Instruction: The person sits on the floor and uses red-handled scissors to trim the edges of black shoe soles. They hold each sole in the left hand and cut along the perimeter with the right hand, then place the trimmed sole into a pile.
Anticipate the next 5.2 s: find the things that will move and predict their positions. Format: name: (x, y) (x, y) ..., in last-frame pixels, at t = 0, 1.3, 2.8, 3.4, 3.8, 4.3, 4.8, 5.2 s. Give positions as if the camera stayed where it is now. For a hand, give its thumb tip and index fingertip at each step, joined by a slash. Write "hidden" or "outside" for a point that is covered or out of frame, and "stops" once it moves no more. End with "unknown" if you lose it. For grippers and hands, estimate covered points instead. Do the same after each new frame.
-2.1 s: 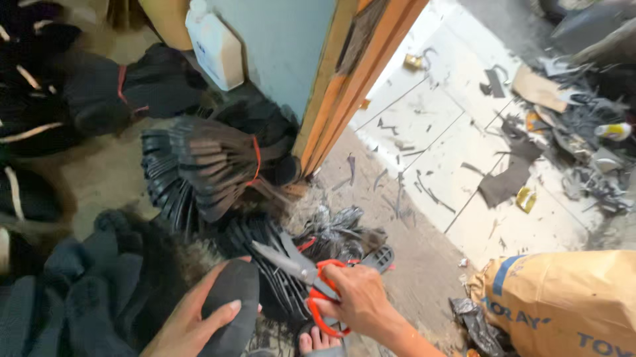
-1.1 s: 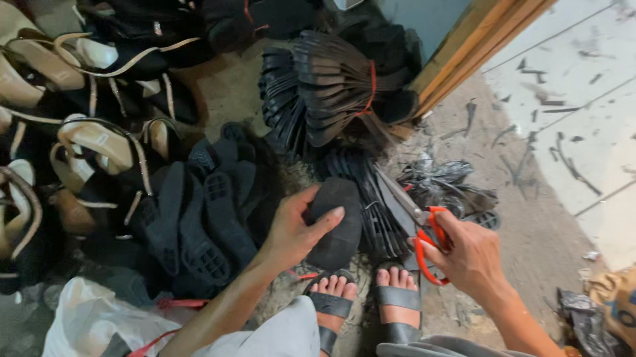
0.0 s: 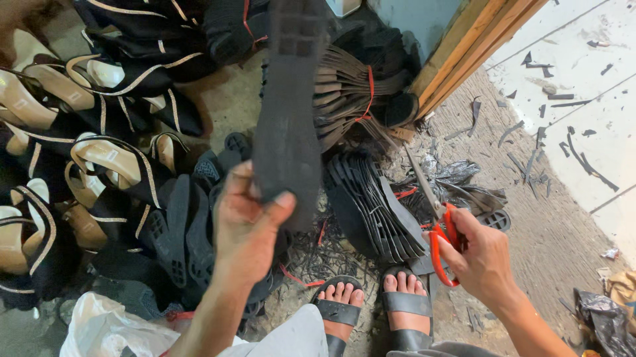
red-handled scissors: (439, 218) (403, 226) (407, 231) (424, 221) (409, 229) (400, 230) (408, 231) (407, 230)
black shoe sole: (290, 114) (301, 197) (321, 190) (326, 184) (357, 207) (357, 220) (333, 233) (335, 234)
left hand: (285, 199)/(267, 165) (341, 209)/(332, 195) (345, 214)/(328, 185) (342, 212)/(333, 187) (355, 214)/(346, 189) (346, 208)/(348, 202) (343, 213)/(344, 215) (347, 215)/(349, 212)
right hand: (433, 236)/(447, 223) (393, 256)/(419, 223) (402, 257)/(425, 234) (417, 242)/(440, 240) (408, 252)/(424, 241) (395, 255)/(417, 222) (412, 258)/(431, 233) (409, 258)/(427, 230)

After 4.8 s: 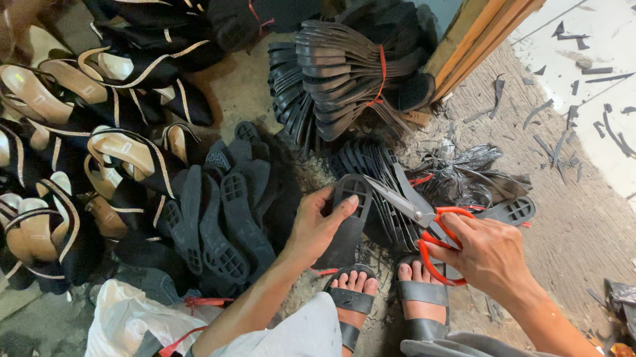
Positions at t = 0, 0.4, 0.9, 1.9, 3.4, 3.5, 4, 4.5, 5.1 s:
red-handled scissors: (422, 220) (421, 219) (421, 227) (465, 207) (417, 227) (423, 219) (427, 219) (426, 217) (435, 209)
black shoe sole: (344, 222) (347, 223) (335, 235) (324, 96) (316, 174) (315, 173) (321, 174) (341, 187) (339, 193)
left hand: (354, 203)/(356, 205) (358, 204)/(361, 201) (352, 219)/(359, 211) (264, 182)/(241, 148) (352, 209)/(329, 166) (348, 208)/(327, 166) (327, 190)/(315, 171) (349, 200)/(333, 179) (352, 204)/(341, 181)
right hand: (426, 247)/(446, 222) (423, 248)/(442, 219) (427, 257)/(441, 222) (455, 225)/(475, 219) (420, 256)/(437, 229) (425, 248)/(445, 224) (427, 247)/(444, 216) (420, 244)/(441, 223) (430, 231)/(455, 229)

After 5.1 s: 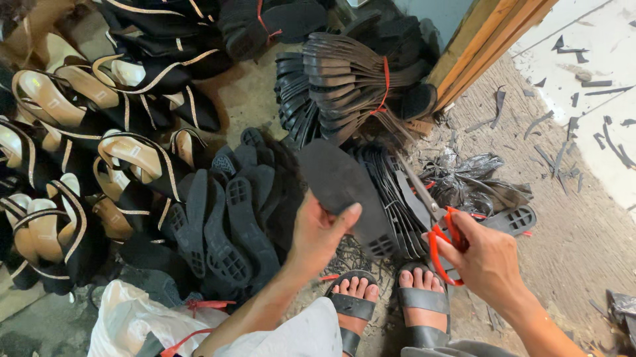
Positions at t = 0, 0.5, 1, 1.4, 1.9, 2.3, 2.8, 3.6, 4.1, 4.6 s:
red-handled scissors: (437, 216) (435, 211) (436, 244) (414, 255) (442, 208) (434, 226) (417, 223) stops
black shoe sole: (346, 196) (254, 208) stops
black shoe sole: hidden (409, 206) (404, 240) (399, 263) (383, 218) (337, 187) (344, 195) (355, 201) (354, 206) (354, 210)
left hand: (356, 210)/(345, 187) (317, 214)/(316, 181) (381, 220)/(409, 267) (394, 230)/(424, 260) (382, 220)/(390, 224) (335, 188)/(333, 181) (345, 195)/(342, 185) (362, 210)/(361, 204) (348, 199)/(345, 191) (355, 204)/(353, 196)
right hand: (432, 238)/(457, 236) (422, 231)/(430, 211) (444, 260)/(449, 237) (433, 270)/(442, 253) (457, 213)/(451, 205) (426, 245)/(446, 240) (416, 251)/(433, 218) (413, 253)/(434, 219) (419, 246)/(437, 220) (415, 251)/(431, 220)

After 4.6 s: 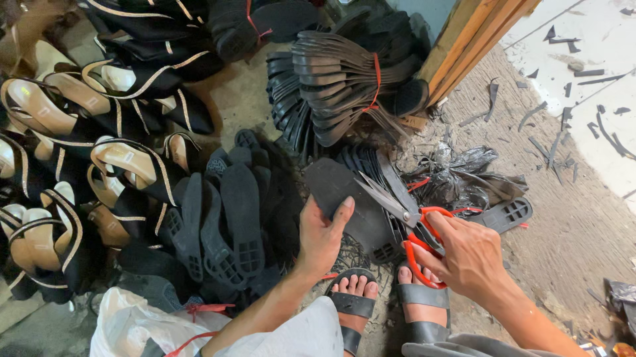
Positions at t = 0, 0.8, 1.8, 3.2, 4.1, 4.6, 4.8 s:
black shoe sole: (350, 208) (362, 220) (355, 223) (335, 241) (308, 183) (313, 188) (305, 185)
left hand: (350, 203)/(348, 194) (364, 215)/(360, 200) (359, 227)/(355, 181) (338, 243)/(348, 197) (321, 187)/(294, 155) (342, 201)/(319, 159) (345, 204)/(321, 159)
right hand: (411, 248)/(427, 216) (412, 247)/(429, 218) (417, 247)/(435, 217) (422, 254)/(439, 227) (421, 240)/(437, 216) (408, 248)/(431, 216) (409, 250)/(432, 217)

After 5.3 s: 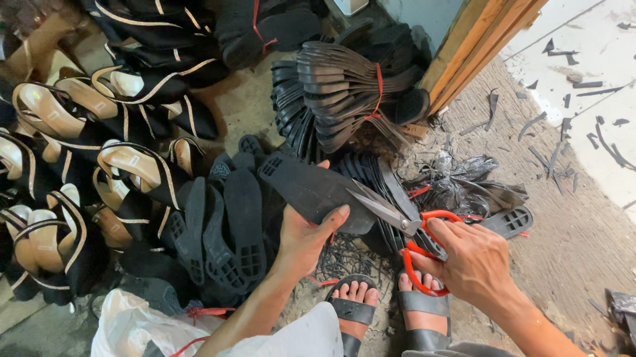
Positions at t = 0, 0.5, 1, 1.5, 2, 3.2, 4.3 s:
red-handled scissors: (410, 228) (412, 228) (424, 217) (407, 223) (413, 224) (415, 224) (415, 229)
black shoe sole: (314, 193) (320, 196) (308, 192) (312, 200) (309, 188) (324, 189) (353, 214)
left hand: (345, 212)/(326, 167) (346, 214)/(327, 170) (330, 203)/(304, 169) (337, 209)/(308, 181) (315, 198)/(307, 182) (334, 200)/(309, 173) (336, 198)/(331, 186)
right hand: (408, 258)/(430, 228) (410, 257)/(432, 227) (419, 245)/(439, 221) (404, 254)/(425, 227) (412, 254)/(432, 225) (411, 251)/(435, 221) (418, 257)/(432, 225)

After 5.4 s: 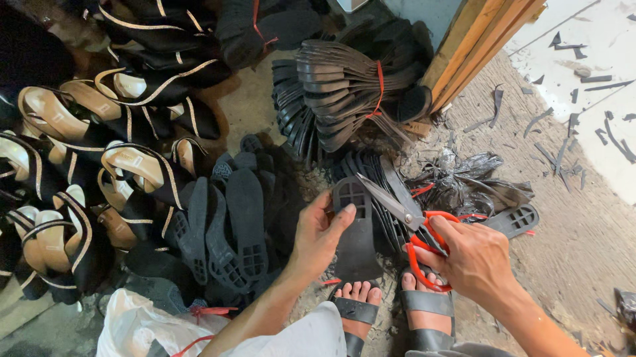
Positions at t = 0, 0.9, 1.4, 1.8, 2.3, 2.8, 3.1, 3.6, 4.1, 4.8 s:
red-handled scissors: (414, 223) (417, 237) (420, 243) (459, 215) (419, 223) (418, 230) (415, 227) (416, 228) (435, 220) (416, 229)
black shoe sole: (355, 228) (324, 247) (319, 251) (306, 101) (282, 185) (311, 178) (307, 179) (324, 185) (323, 177) (329, 187)
left hand: (352, 209)/(356, 196) (343, 229)/(353, 213) (340, 241)/(352, 233) (278, 199)/(255, 168) (353, 212)/(302, 164) (346, 211)/(317, 159) (348, 214)/(322, 167) (358, 221)/(340, 186) (345, 208)/(329, 179) (353, 215)/(336, 187)
right hand: (413, 252)/(433, 224) (425, 267)/(437, 236) (430, 269)/(437, 236) (456, 234)/(472, 222) (415, 250)/(437, 218) (421, 259)/(437, 226) (416, 257)/(433, 223) (417, 257)/(434, 224) (432, 243)/(452, 234) (416, 259)/(432, 225)

